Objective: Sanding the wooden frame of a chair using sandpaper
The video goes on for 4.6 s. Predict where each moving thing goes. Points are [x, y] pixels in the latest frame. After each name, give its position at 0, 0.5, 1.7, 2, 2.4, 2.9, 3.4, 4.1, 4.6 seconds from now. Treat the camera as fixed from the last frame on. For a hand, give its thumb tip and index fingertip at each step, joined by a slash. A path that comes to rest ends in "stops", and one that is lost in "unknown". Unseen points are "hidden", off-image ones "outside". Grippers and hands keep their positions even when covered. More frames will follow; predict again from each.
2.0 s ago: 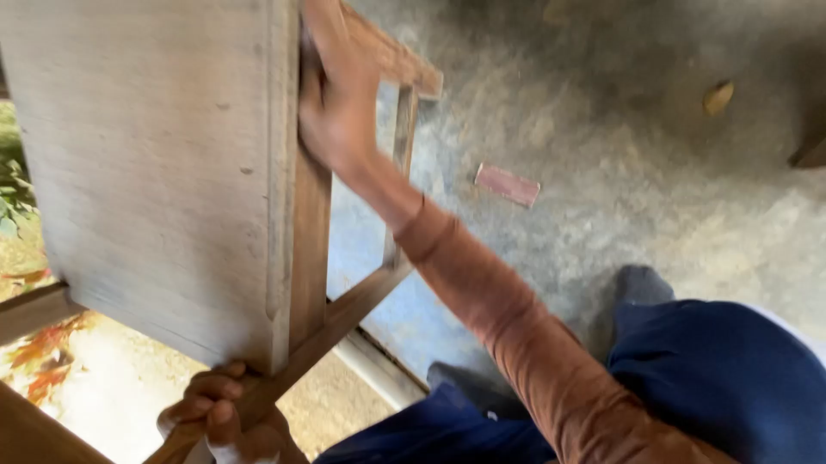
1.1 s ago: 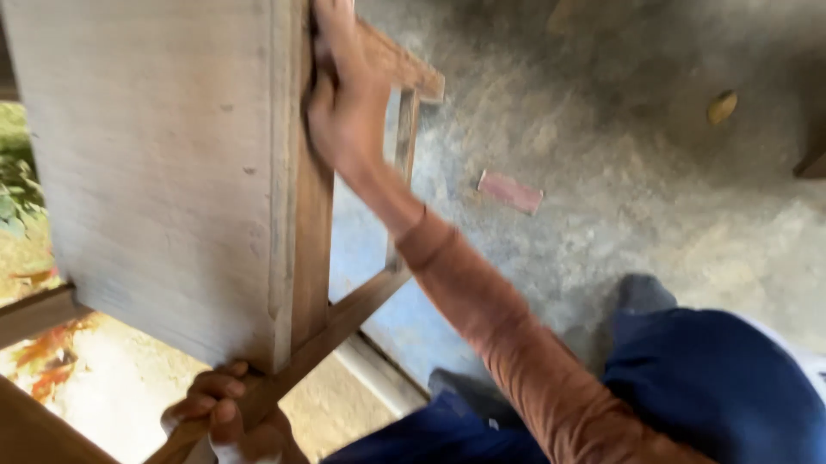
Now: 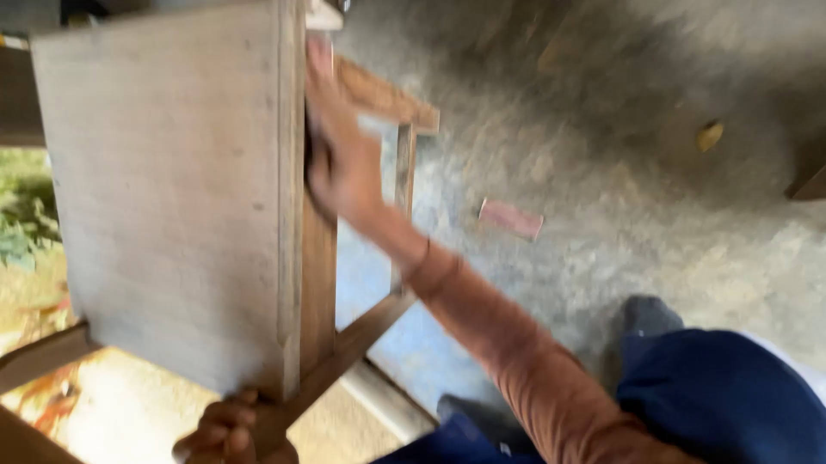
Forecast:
wooden chair: [256, 219] [250, 210] [238, 209] [244, 207] [265, 202] [246, 206] [256, 208] [278, 206] [270, 214]
folded reddish sandpaper: [319, 54] [312, 82] [296, 68] [300, 45] [357, 31] [357, 39] [339, 45] [394, 33] [412, 49]
left hand: [242, 435]/[234, 439] [233, 432]/[219, 428] [223, 418]/[214, 422] [225, 419]/[225, 423] [257, 404]/[245, 410] [230, 416]/[227, 418] [241, 423]/[234, 426] [261, 436]/[244, 436] [241, 422]/[250, 419]
right hand: [311, 130]/[301, 68] [317, 176]/[293, 112] [307, 137]/[283, 79] [308, 119]/[300, 68] [349, 99]/[339, 44] [351, 95]/[344, 49] [343, 119]/[327, 70] [383, 101]/[384, 57] [408, 104]/[403, 54]

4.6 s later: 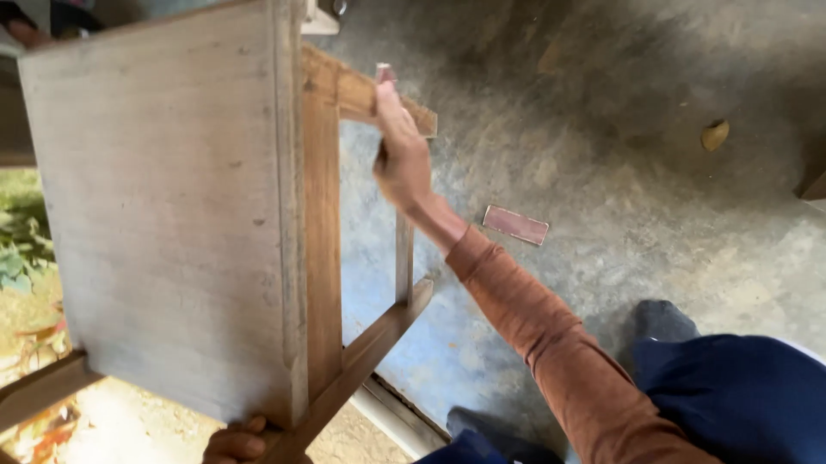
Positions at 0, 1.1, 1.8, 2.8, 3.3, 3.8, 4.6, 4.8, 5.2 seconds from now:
wooden chair: [258, 238] [247, 255] [242, 260] [235, 283] [236, 279] [248, 262] [249, 259] [251, 257] [248, 273]
folded reddish sandpaper: [385, 77] [345, 101] [326, 98] [286, 129] [337, 113] [315, 85] [336, 86] [342, 87] [303, 104]
left hand: [232, 447]/[242, 444] [257, 434]/[258, 442] outside outside outside [247, 459]/outside [256, 428]/[245, 463] outside outside
right hand: [384, 128]/[376, 83] [352, 157]/[330, 118] [339, 163]/[317, 115] [305, 170]/[281, 141] [355, 160]/[336, 131] [336, 163]/[304, 114] [297, 152]/[265, 101] [357, 147]/[336, 104] [317, 165]/[286, 118]

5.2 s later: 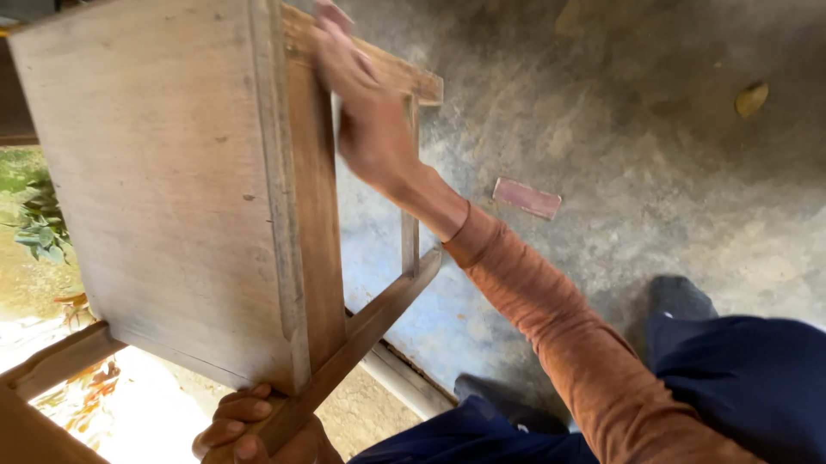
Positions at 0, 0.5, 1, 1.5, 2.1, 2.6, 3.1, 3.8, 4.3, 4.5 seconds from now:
wooden chair: [256, 209] [239, 175] [227, 234] [185, 228] [178, 207] [124, 181] [167, 176] [221, 177] [211, 181] [216, 184]
folded reddish sandpaper: [332, 18] [442, 101] [469, 98] [379, 74] [320, 82] [211, 79] [208, 20] [270, 32] [253, 74] [259, 73]
left hand: [230, 437]/[250, 428] [198, 377]/[186, 376] [108, 430]/[95, 407] [223, 363]/[238, 334] [120, 384]/[170, 331] [78, 319]/[125, 313] [80, 275]/[124, 275] [149, 268]/[179, 265] [150, 262]/[184, 269] [155, 262]/[187, 265]
right hand: [339, 96]/[312, 32] [449, 110]/[450, 81] [473, 98]/[483, 87] [366, 80]/[356, 65] [312, 92]/[299, 78] [217, 96]/[222, 85] [210, 34]/[231, 29] [272, 47]/[297, 38] [257, 91]/[266, 77] [262, 92]/[274, 75]

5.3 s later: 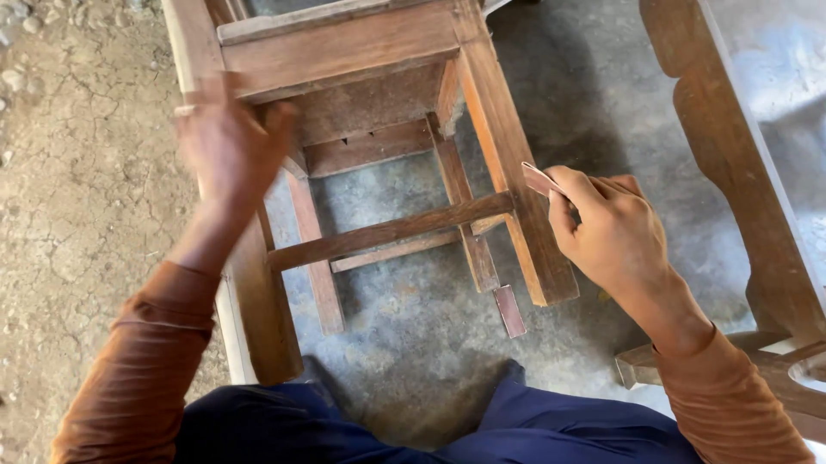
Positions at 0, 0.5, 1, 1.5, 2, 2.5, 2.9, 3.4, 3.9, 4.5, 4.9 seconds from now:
wooden chair: [348, 97] [360, 111] [382, 107] [372, 118] [384, 126] [384, 115] [397, 111] [413, 113] [361, 105] [380, 92] [368, 92]
folded reddish sandpaper: [541, 182] [548, 242] [572, 284] [573, 275] [575, 277] [552, 232] [554, 238] hidden hidden [542, 197] [534, 192]
left hand: [278, 106]/[245, 84] [476, 240]/[453, 218] [469, 240]/[444, 225] [472, 233]/[443, 228] [472, 229]/[437, 228] [467, 232]/[436, 233] [470, 226]/[434, 230] [464, 227]/[433, 227] [462, 222]/[427, 220] [464, 215]/[445, 217] [454, 219]/[441, 218]
right hand: [568, 191]/[558, 174] [541, 256]/[555, 233] [566, 306]/[572, 255] [561, 310]/[583, 249] [552, 327]/[589, 251] [539, 273]/[567, 203] [540, 269]/[564, 207] [563, 267]/[565, 224] [536, 295]/[569, 230] [541, 224]/[540, 168] [551, 218]/[535, 173]

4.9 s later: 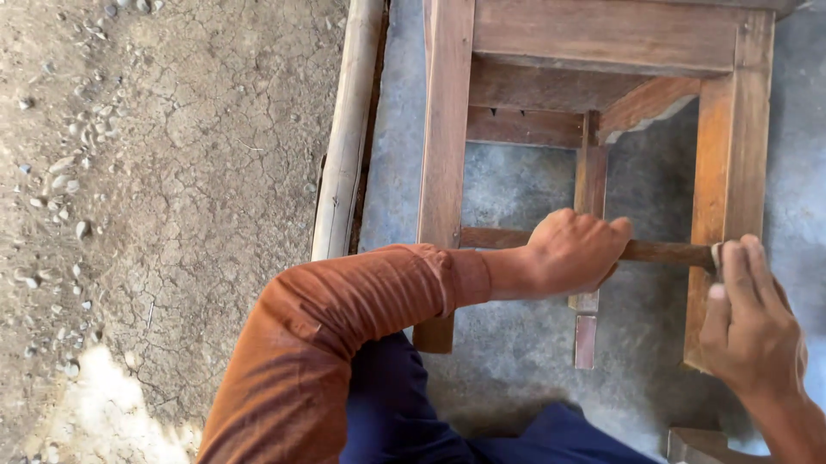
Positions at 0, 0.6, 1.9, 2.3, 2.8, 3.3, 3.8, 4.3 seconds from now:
wooden chair: [574, 80] [732, 85] [773, 140] [711, 235] outside outside outside outside
folded reddish sandpaper: [719, 260] [712, 281] [688, 260] [721, 247] [728, 239] [735, 175] [729, 167] [710, 194]
left hand: [612, 249]/[598, 242] [508, 249]/[497, 247] [481, 209]/[468, 224] [502, 203]/[487, 209] [493, 210]/[482, 220] [484, 240]/[475, 229] [488, 242]/[479, 239] [499, 221]/[476, 236]
right hand: [723, 293]/[734, 244] [701, 299]/[720, 259] [646, 293]/[703, 245] [673, 275]/[738, 228] [674, 260]/[756, 216] [681, 209]/[756, 156] [671, 200]/[753, 145] [659, 235]/[740, 171]

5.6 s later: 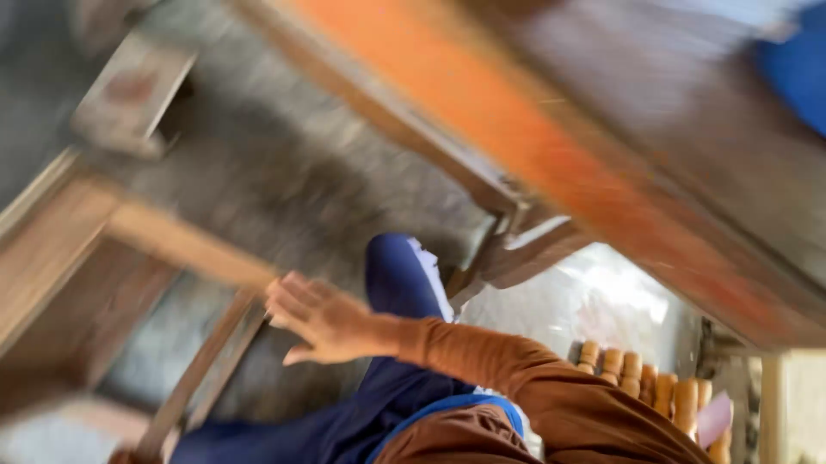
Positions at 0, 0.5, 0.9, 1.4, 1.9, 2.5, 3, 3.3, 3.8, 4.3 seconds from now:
wooden chair: [71, 316] [91, 329] [91, 329] [91, 329] [91, 329] [91, 329] [91, 329] [47, 333] [78, 357] [43, 345]
folded reddish sandpaper: hidden [277, 332] [266, 334] [313, 292] [318, 296] [309, 295] [313, 299] [280, 287] [263, 283] [263, 275]
right hand: [284, 358]/[268, 306] [290, 366]/[266, 323] [274, 340]/[261, 313] [327, 290]/[319, 265] [326, 290]/[321, 280] [296, 279]/[310, 279] [301, 285]/[320, 287] [278, 275]/[298, 280] [255, 270]/[276, 272] [246, 256]/[271, 260]

